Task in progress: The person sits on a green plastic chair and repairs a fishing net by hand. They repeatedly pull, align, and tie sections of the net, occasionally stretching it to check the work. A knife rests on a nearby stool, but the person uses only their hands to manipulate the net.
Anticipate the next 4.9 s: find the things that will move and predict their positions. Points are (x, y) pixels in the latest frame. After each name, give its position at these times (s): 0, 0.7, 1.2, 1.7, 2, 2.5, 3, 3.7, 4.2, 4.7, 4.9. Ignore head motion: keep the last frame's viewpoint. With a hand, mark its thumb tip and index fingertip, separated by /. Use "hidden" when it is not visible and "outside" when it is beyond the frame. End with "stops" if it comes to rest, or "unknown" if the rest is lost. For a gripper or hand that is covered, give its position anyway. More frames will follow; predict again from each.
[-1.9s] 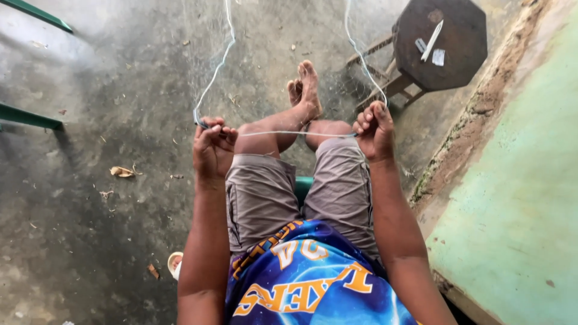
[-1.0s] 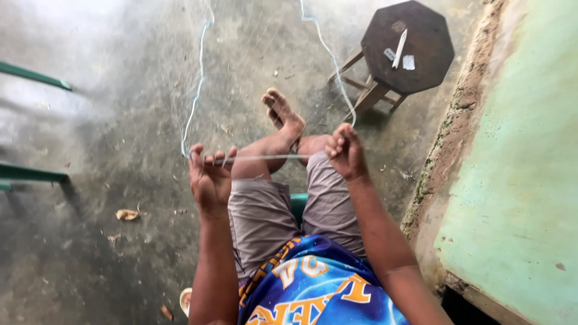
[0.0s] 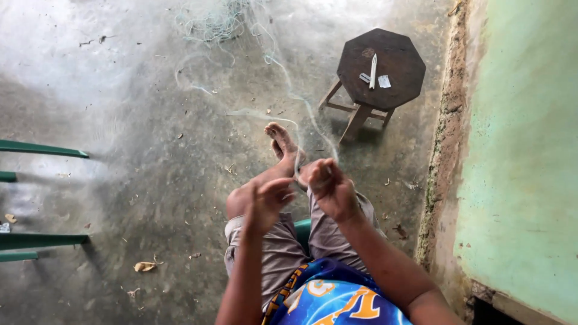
fishing net with light blue rope: (253, 72) (230, 91) (219, 91) (211, 96) (206, 90) (201, 83) (200, 45) (207, 18) (211, 9) (207, 10) (213, 11)
left hand: (253, 182)/(286, 179) (234, 194)/(238, 192) (238, 191)/(245, 189) (230, 197)/(236, 195) (217, 185)/(224, 181) (224, 178)/(220, 167) (180, 105)/(179, 103) (220, 44)/(232, 50) (211, 31)/(204, 34) (219, 28)/(205, 27) (203, 22)/(202, 28)
right hand: (333, 164)/(328, 160) (295, 134)/(295, 135) (213, 54)/(206, 58) (206, 58)/(215, 60) (226, 33)/(241, 36) (215, 37)/(210, 38) (264, 20)/(259, 22) (244, 20)/(252, 13) (243, 34)/(247, 30) (246, 30)/(248, 27) (251, 28)/(252, 22)

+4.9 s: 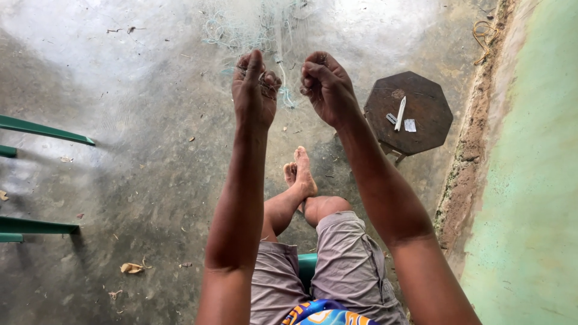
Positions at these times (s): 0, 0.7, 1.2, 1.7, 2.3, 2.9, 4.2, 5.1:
fishing net with light blue rope: (271, 45) (278, 47) (281, 42) (289, 46) (281, 43) (268, 25) (269, 45) (278, 54)
left hand: (258, 53)/(254, 59) (262, 55)/(252, 57) (304, 71)/(291, 57) (282, 53)/(279, 59) (265, 32)/(271, 27) (250, 33)/(244, 37) (227, 49)/(248, 53) (234, 47)/(231, 48)
right hand: (306, 68)/(309, 63) (304, 77)/(307, 72) (309, 72)/(312, 70) (317, 69)/(320, 65) (308, 75)/(311, 72) (322, 74)/(328, 70) (338, 70)/(344, 66) (344, 69)/(351, 66)

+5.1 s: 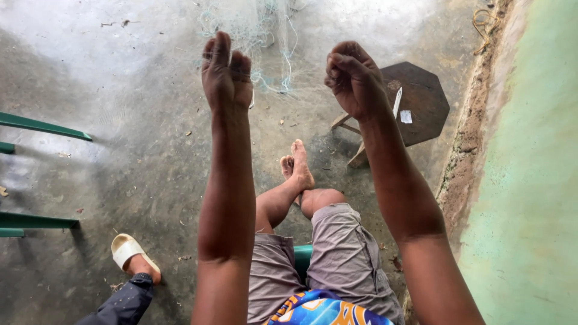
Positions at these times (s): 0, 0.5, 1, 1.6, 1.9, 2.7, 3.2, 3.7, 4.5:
fishing net with light blue rope: (266, 45) (260, 99) (281, 137) (278, 143) (279, 142) (299, 145) (283, 136) (298, 128) (284, 152)
left hand: (222, 38)/(218, 39) (250, 198)/(249, 192) (223, 246)/(220, 229) (196, 212)/(197, 203) (200, 208)/(202, 200) (189, 211)/(191, 204) (184, 201)/(187, 198) (269, 189)/(277, 182) (218, 208)/(223, 201)
right hand: (333, 59)/(340, 56) (354, 109)/(354, 114) (370, 136)/(357, 134) (382, 170)/(373, 169) (388, 168)/(380, 167) (385, 181)/(375, 178) (371, 193)/(367, 186) (335, 201)/(335, 195) (387, 173)/(383, 173)

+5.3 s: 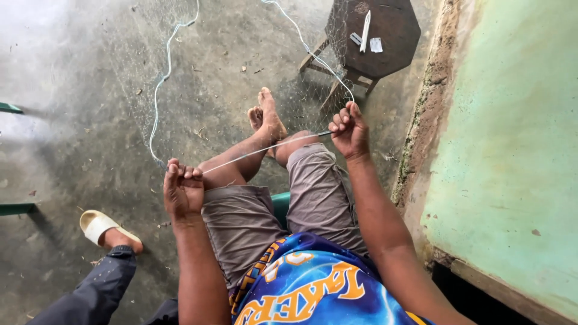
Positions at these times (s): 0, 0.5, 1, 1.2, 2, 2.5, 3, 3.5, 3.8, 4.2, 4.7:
fishing net with light blue rope: (248, 77) (236, 60) (239, 52) (239, 54) (238, 76) (232, 83) (248, 70) (269, 80) (248, 92) (250, 91) (246, 61)
left hand: (171, 166)/(174, 160) (173, 168)/(174, 164) (175, 167)/(175, 165) (173, 169)/(173, 167) (110, 199)/(108, 200) (109, 187)/(109, 187) (156, 169)/(166, 150) (203, 126)/(207, 125) (195, 164)/(204, 160) (189, 165)/(198, 163) (197, 153)/(204, 150)
right hand: (355, 103)/(349, 104) (352, 112)/(349, 113) (360, 116)/(356, 116) (361, 115)/(358, 116) (377, 102)/(380, 98) (374, 112)/(376, 110) (347, 128)/(347, 123) (341, 134)/(341, 129) (336, 125)/(334, 120) (350, 107)/(341, 102) (357, 104)/(353, 102)

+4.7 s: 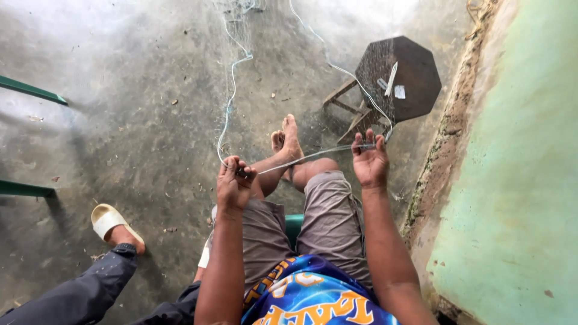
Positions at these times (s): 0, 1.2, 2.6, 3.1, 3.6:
fishing net with light blue rope: (289, 86) (290, 63) (283, 35) (295, 33) (298, 73)
left hand: (230, 159)/(236, 158) (159, 181)/(163, 182) (171, 174)/(176, 174) (190, 180)/(196, 180) (152, 190)/(155, 190)
right hand: (382, 137)/(378, 135) (429, 122)/(438, 120) (430, 162)/(429, 157) (456, 163)/(456, 159) (426, 167)/(426, 167)

